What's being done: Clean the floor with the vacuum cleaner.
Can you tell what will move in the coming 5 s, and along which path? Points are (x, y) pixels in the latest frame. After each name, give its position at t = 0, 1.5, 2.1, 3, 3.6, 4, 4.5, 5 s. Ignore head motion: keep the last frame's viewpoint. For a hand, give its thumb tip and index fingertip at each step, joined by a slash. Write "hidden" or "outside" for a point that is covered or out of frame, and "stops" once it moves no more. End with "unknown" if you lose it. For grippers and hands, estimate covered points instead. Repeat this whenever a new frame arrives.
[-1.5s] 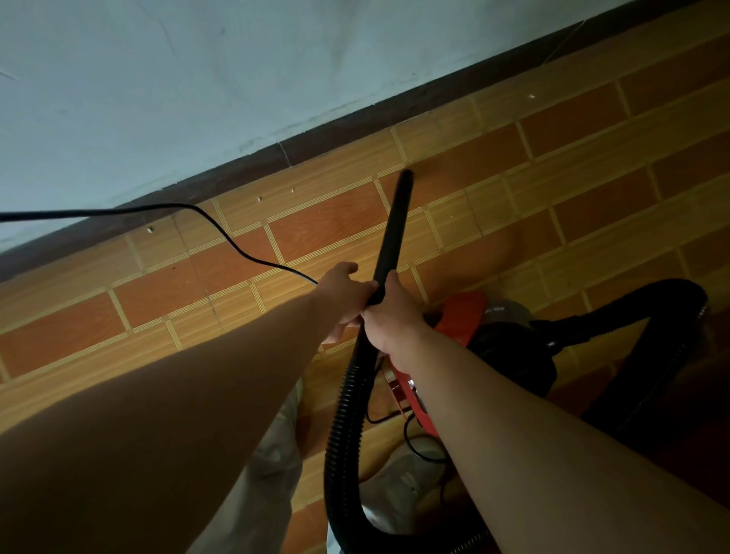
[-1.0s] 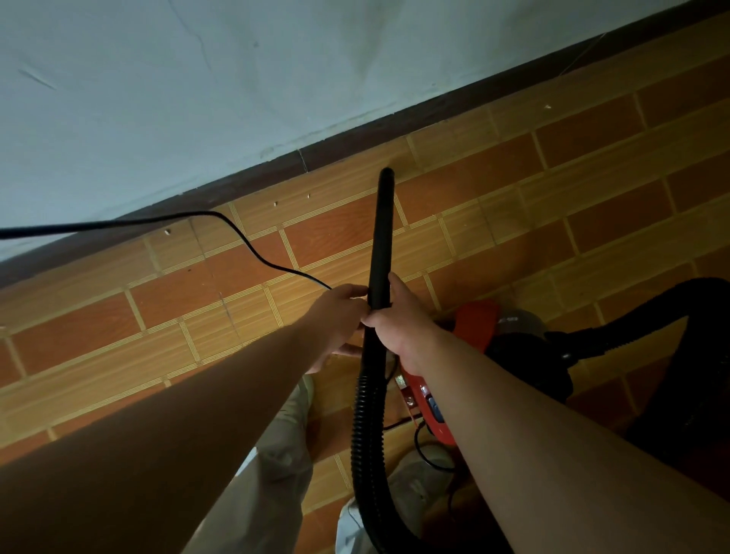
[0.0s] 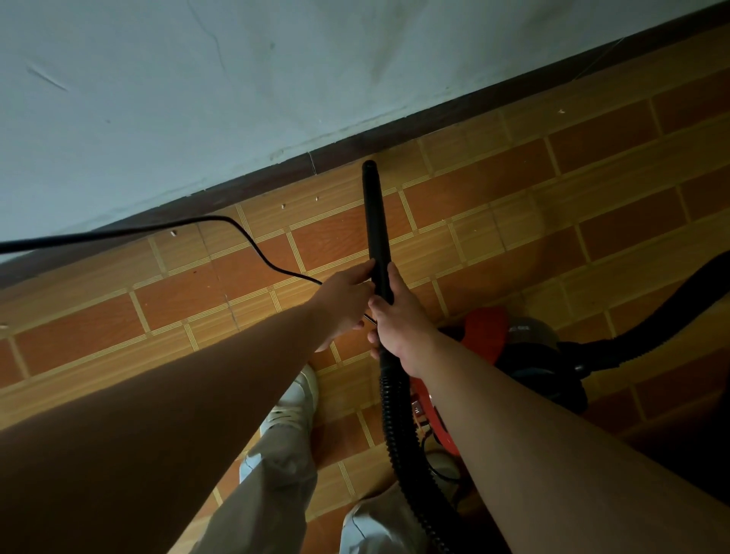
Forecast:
black vacuum hose with nozzle: (382, 276) (365, 301) (355, 293) (358, 282) (356, 287) (351, 284) (363, 304) (412, 436)
left hand: (369, 284)/(383, 260) (357, 328)/(360, 295) (343, 303)/(345, 273) (348, 294)/(346, 269) (341, 298)/(337, 268) (338, 297)/(332, 265) (357, 318)/(345, 280) (411, 466)/(377, 385)
right hand: (371, 295)/(391, 259) (369, 325)/(375, 288) (357, 309)/(365, 274) (359, 304)/(360, 276) (359, 298)/(355, 276) (356, 296)/(356, 271) (370, 327)/(376, 294) (433, 494)/(417, 428)

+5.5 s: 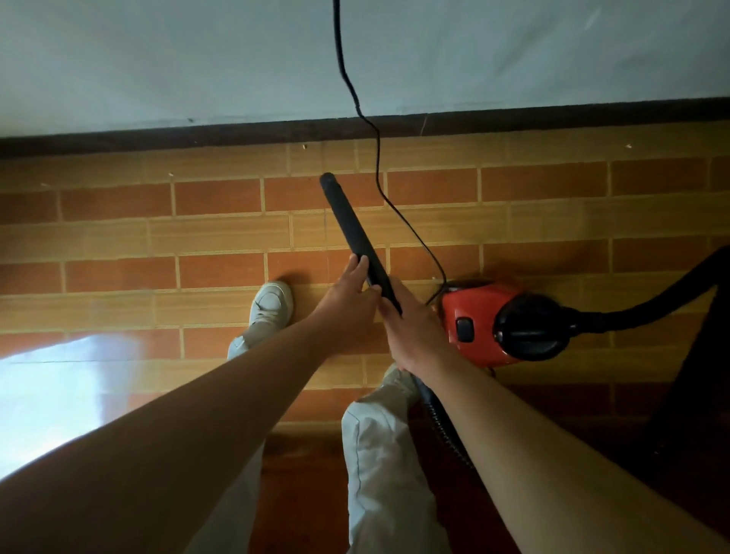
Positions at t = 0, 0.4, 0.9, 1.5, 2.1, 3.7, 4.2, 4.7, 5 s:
black vacuum hose with nozzle: (376, 274) (330, 231) (328, 215) (329, 202) (356, 203) (369, 202) (332, 200) (301, 195) (292, 194)
left hand: (375, 283)/(363, 252) (326, 237)/(323, 218) (324, 221)/(324, 208) (323, 208)/(325, 195) (348, 212)/(351, 200) (353, 205)/(357, 191) (324, 206)/(326, 194) (296, 200)/(302, 181) (283, 204)/(290, 202)
right hand: (380, 292)/(375, 269) (334, 247)/(333, 233) (329, 227)/(326, 224) (331, 214)/(329, 210) (356, 214)/(354, 209) (367, 211)/(368, 208) (334, 211)/(328, 208) (302, 203)/(297, 204) (290, 203)/(293, 205)

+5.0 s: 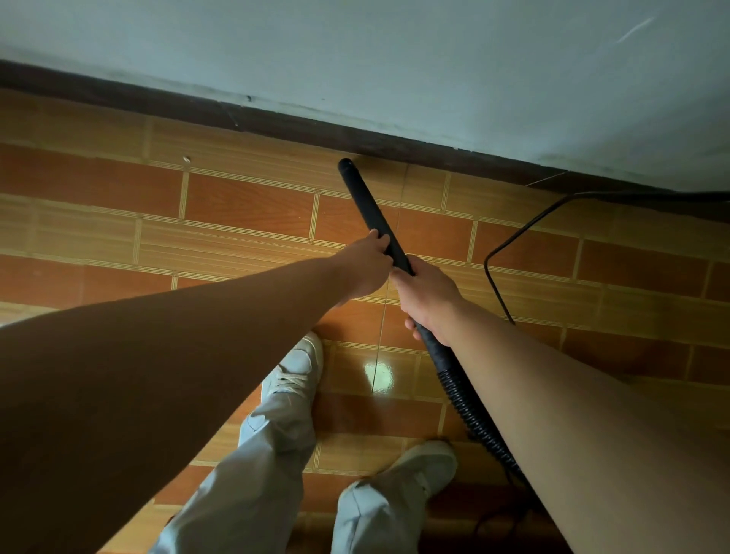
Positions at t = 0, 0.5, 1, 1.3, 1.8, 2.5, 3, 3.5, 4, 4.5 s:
black vacuum hose with nozzle: (395, 251) (398, 277) (370, 272) (323, 267) (275, 259) (240, 226) (315, 232) (378, 254) (411, 261) (331, 253)
left hand: (382, 265)/(383, 257) (377, 296)/(374, 286) (358, 279)/(360, 250) (311, 274)/(311, 248) (260, 268)/(261, 238) (229, 236)/(227, 208) unknown
right hand: (394, 267)/(388, 264) (400, 299)/(402, 294) (370, 284)/(374, 281) (325, 279)/(333, 283) (284, 279)/(300, 280) (246, 246)/(264, 248) (316, 254)/(329, 256) (378, 282)/(389, 279) (404, 294)/(415, 292) (335, 279)/(345, 276)

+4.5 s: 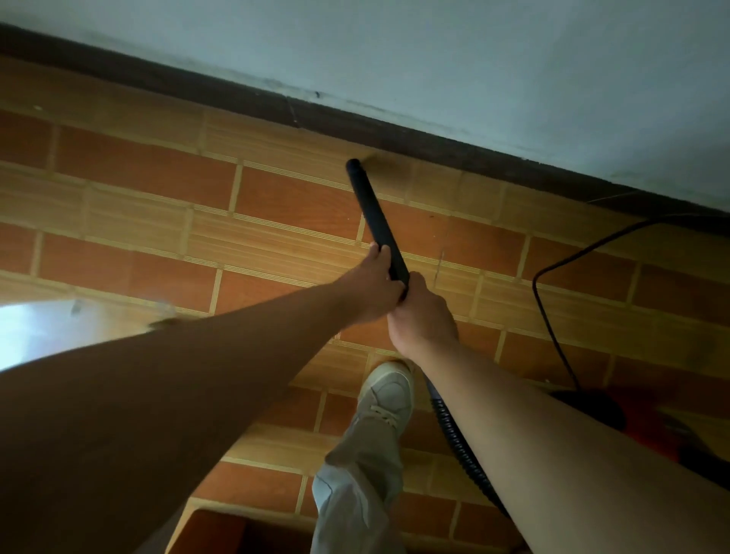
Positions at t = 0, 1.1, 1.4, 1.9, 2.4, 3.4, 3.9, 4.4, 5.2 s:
black vacuum hose with nozzle: (394, 260) (261, 204) (243, 200) (188, 191) (110, 183) (107, 162) (179, 171) (143, 166) (42, 134)
left hand: (402, 278)/(385, 241) (246, 209)/(244, 185) (227, 203)/(226, 175) (179, 204)/(177, 172) (99, 189)/(96, 163) (95, 171)/(97, 146) (161, 190)/(175, 199) (125, 177)/(135, 148) (23, 146)/(37, 118)
right hand: (395, 288)/(403, 285) (265, 226)/(289, 230) (242, 219)/(268, 225) (185, 209)/(214, 216) (106, 195)/(146, 210) (114, 187)/(150, 194) (196, 209)/(210, 203) (149, 194)/(169, 198) (46, 153)/(80, 169)

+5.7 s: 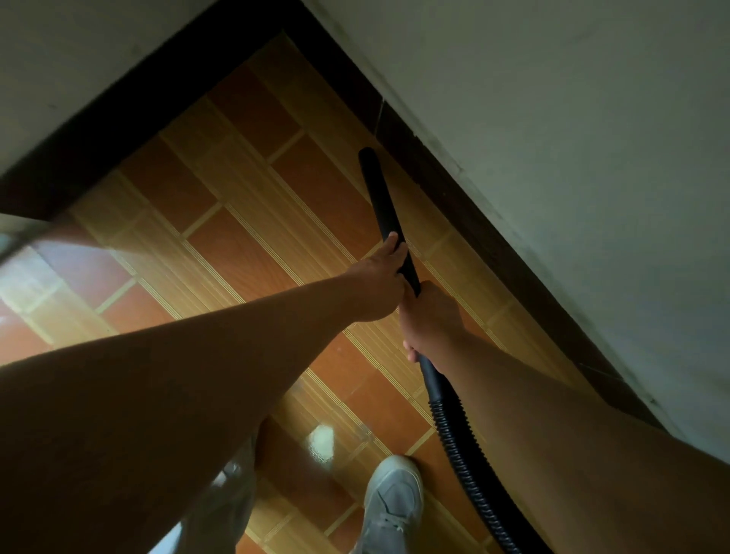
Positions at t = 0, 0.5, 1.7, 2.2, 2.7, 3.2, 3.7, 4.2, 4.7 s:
black vacuum hose with nozzle: (406, 266) (378, 224) (313, 214) (224, 252) (178, 281) (159, 290) (156, 289) (150, 290) (127, 296)
left hand: (397, 271)/(403, 238) (357, 250)/(367, 239) (307, 215)/(309, 185) (220, 250)/(218, 227) (168, 282)/(166, 259) (148, 292)/(145, 268) (147, 291)/(141, 268) (143, 286)/(133, 265) (113, 294)/(106, 272)
right hand: (403, 280)/(406, 306) (370, 236)/(376, 267) (310, 228)/(317, 260) (227, 264)/(244, 288) (190, 296)/(212, 317) (168, 300)/(200, 312) (165, 303)/(199, 314) (160, 316)/(184, 314) (140, 319)/(164, 318)

